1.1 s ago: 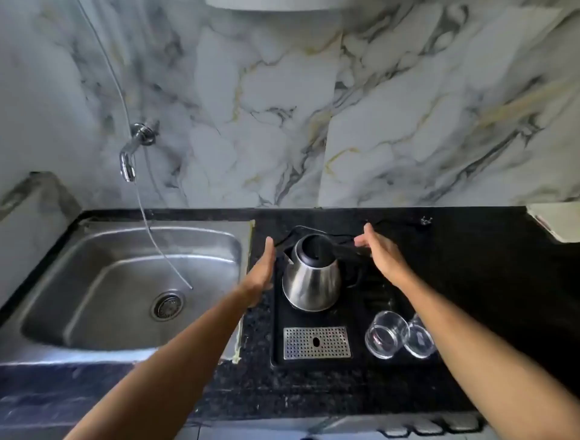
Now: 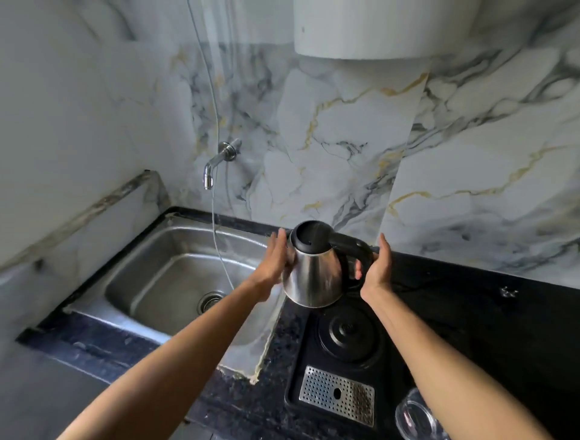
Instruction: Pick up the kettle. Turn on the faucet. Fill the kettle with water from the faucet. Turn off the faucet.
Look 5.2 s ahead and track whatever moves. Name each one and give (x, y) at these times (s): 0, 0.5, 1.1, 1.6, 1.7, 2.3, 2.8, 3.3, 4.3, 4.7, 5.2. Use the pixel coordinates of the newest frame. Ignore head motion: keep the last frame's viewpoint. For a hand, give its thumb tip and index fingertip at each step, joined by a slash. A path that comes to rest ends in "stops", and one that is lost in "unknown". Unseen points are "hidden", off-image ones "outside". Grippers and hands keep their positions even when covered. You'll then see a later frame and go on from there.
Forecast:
stainless steel electric kettle: (314, 267) (237, 244) (211, 232) (206, 220) (207, 220) (203, 217) (202, 216) (202, 215) (202, 214) (202, 215) (215, 225)
left hand: (284, 228)/(293, 238) (243, 221)/(233, 211) (224, 189)/(222, 168) (213, 177)/(203, 174) (213, 178)/(204, 176) (210, 179)/(205, 181) (211, 178)/(204, 182) (183, 142)/(205, 176) (212, 180)/(206, 178) (214, 179)/(206, 179) (216, 195)/(220, 182)
right hand: (375, 233)/(359, 256) (284, 213)/(277, 230) (255, 207)/(247, 214) (250, 203)/(239, 217) (250, 202)/(239, 218) (250, 199)/(237, 217) (249, 199)/(236, 217) (252, 198)/(234, 216) (252, 197)/(235, 214) (252, 196)/(236, 216) (276, 210)/(256, 229)

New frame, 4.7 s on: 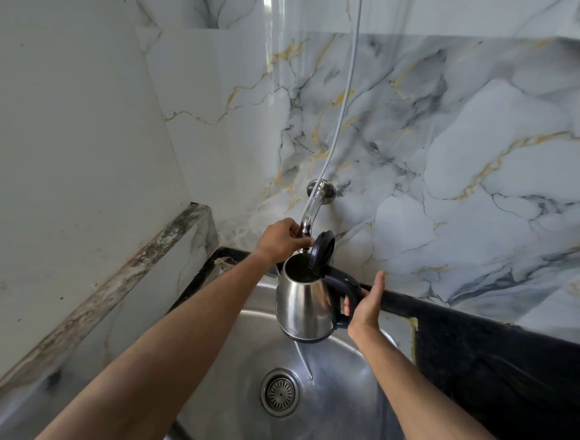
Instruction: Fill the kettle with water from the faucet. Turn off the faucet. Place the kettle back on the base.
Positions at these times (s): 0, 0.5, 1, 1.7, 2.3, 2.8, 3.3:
stainless steel electric kettle: (306, 301) (350, 339) (457, 407) outside outside outside outside
left hand: (315, 240)/(299, 236) (348, 284)/(346, 258) (437, 356)/(445, 331) outside/(563, 394) outside outside outside
right hand: (378, 271)/(350, 298) (434, 305)/(397, 331) outside/(528, 399) outside outside outside outside

